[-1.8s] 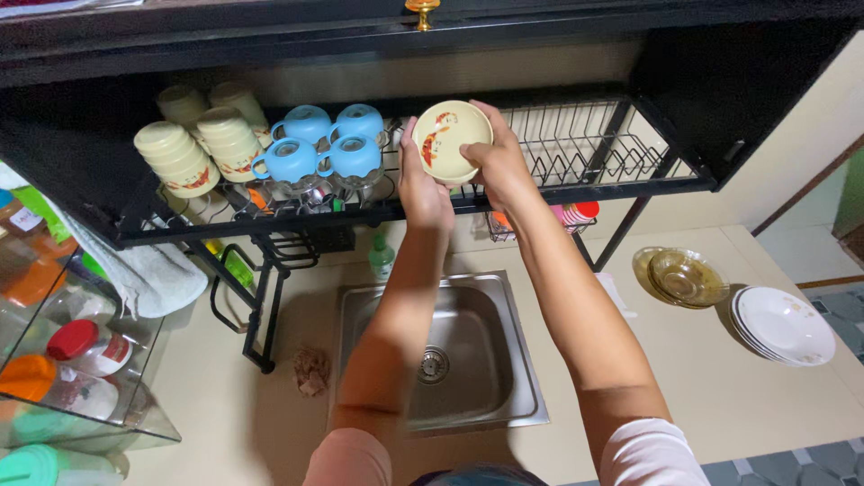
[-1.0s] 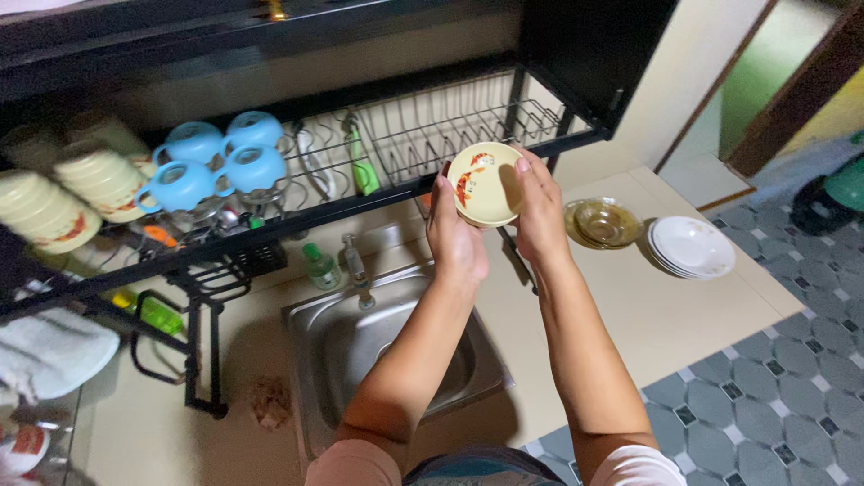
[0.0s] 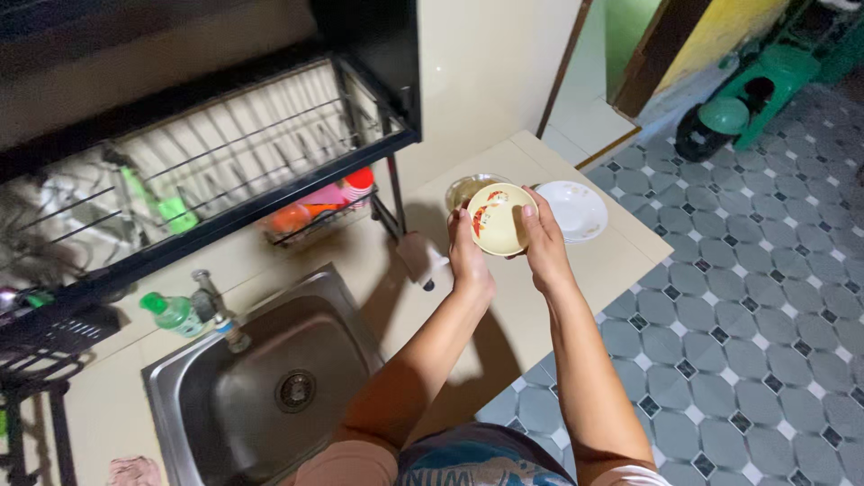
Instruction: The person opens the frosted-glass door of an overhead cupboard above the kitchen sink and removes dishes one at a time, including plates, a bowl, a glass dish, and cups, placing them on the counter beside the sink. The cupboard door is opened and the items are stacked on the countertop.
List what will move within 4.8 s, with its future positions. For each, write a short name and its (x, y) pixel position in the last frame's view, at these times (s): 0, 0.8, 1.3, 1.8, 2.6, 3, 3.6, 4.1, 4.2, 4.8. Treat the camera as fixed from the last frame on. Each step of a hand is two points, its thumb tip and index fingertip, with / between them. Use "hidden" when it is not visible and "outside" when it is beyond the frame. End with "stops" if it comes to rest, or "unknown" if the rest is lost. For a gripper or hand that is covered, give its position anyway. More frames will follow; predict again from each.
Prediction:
stack of small cream bowls with red pattern: (502, 219) (560, 243) (552, 263) (544, 276) (548, 277) (549, 275) (552, 266) stops
left hand: (460, 213)/(468, 201) (519, 232)/(526, 227) (522, 255)/(524, 253) (519, 269)/(524, 275) (525, 270)/(523, 279) (526, 265)/(520, 279) (512, 245)/(508, 241) (481, 239)/(476, 219) (471, 236)/(465, 217) (349, 245)/(346, 226)
right hand: (530, 207)/(521, 192) (563, 245)/(558, 237) (560, 260)/(551, 262) (554, 270)/(540, 281) (556, 272)/(541, 284) (556, 270)/(550, 278) (539, 254)/(546, 245) (504, 235)/(505, 219) (496, 232)/(496, 213) (397, 233)/(387, 216)

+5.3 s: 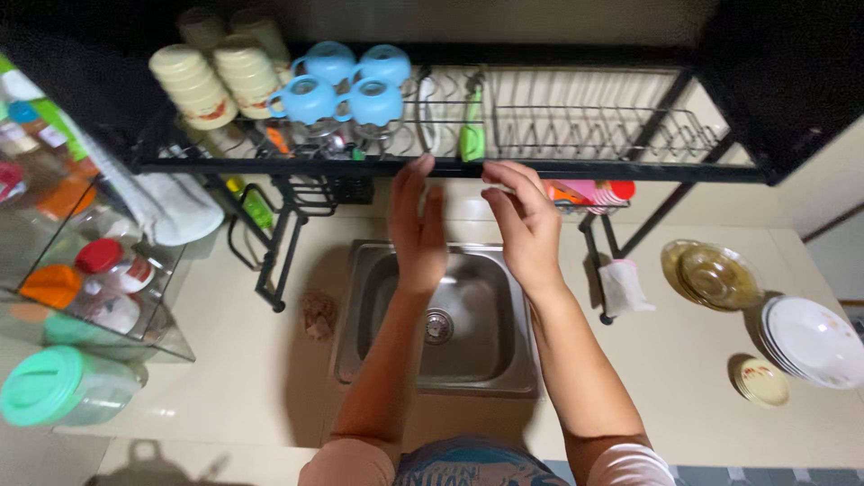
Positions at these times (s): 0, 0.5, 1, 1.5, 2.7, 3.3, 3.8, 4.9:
glass cup with blue holder: (375, 108) (375, 108) (357, 96) (364, 93) (505, 159) (644, 240) (694, 285) (687, 329)
left hand: (434, 191)/(430, 163) (345, 156)/(340, 127) (329, 150)/(337, 121) (333, 150)/(343, 121) (451, 180)/(464, 151) (577, 241)/(591, 216) (638, 274)/(645, 261) (656, 303)/(651, 300)
right hand: (489, 192)/(485, 167) (389, 130)/(377, 109) (366, 118)/(366, 110) (382, 115)/(383, 111) (554, 152)/(559, 146) (684, 251)/(689, 243) (721, 305)/(722, 294) (677, 349)/(672, 350)

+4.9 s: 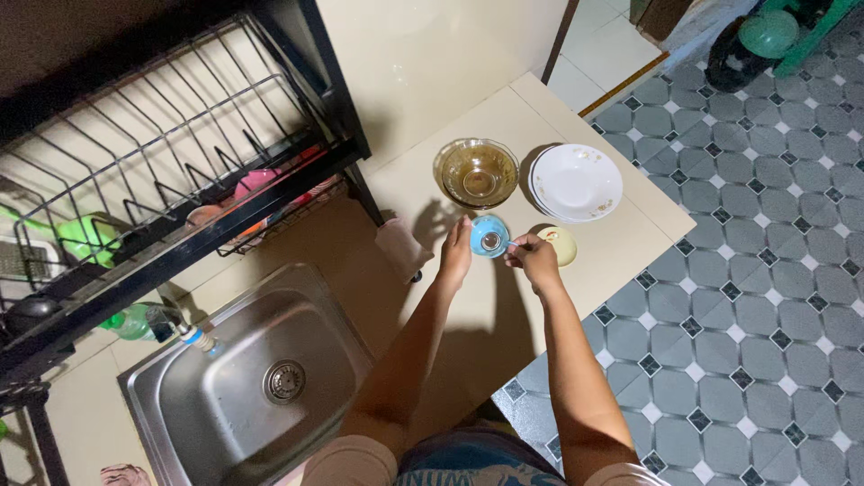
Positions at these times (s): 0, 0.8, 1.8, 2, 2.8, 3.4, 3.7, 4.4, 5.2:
glass cup with blue holder: (489, 236) (503, 233) (510, 230) stops
left hand: (468, 213)/(468, 207) (486, 236)/(487, 236) (474, 234)/(474, 232) (470, 229)/(470, 224) (373, 232)/(369, 221) (146, 323)/(130, 305) outside outside outside
right hand: (507, 239)/(505, 241) (508, 247)/(505, 247) (501, 245)/(509, 234) (493, 239)/(497, 226) (394, 231)/(391, 220) (204, 280)/(196, 270) (5, 304)/outside outside outside

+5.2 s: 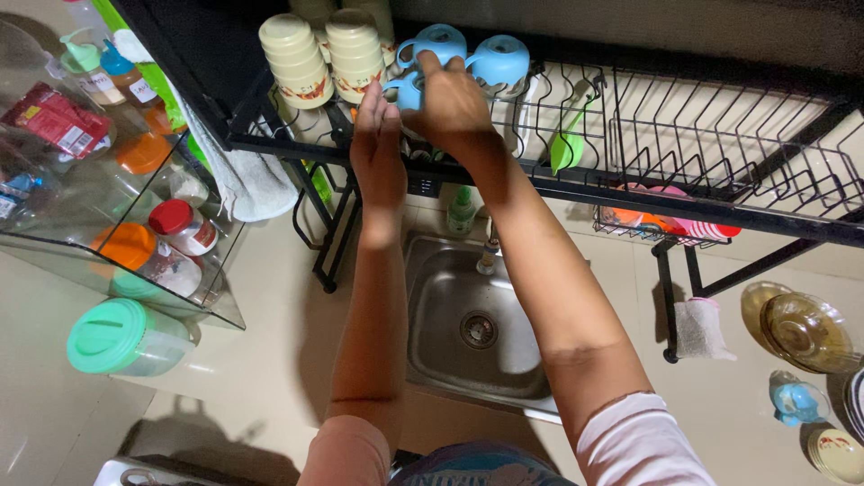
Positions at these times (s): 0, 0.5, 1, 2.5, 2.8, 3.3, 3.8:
glass cup with blue holder: (412, 93) (479, 108) (565, 155) (720, 332) (740, 348) (744, 362) (722, 370)
left hand: (389, 111)/(374, 80) (456, 150)/(429, 86) (550, 193)/(528, 105) (681, 359)/(728, 304) (700, 375)/(735, 311) (701, 396)/(687, 331) (692, 406)/(687, 360)
right hand: (404, 114)/(422, 52) (471, 125)/(501, 68) (559, 177)/(582, 125) (721, 340)/(723, 346) (741, 364)/(741, 371) (737, 372)/(734, 379) (704, 376)/(699, 377)

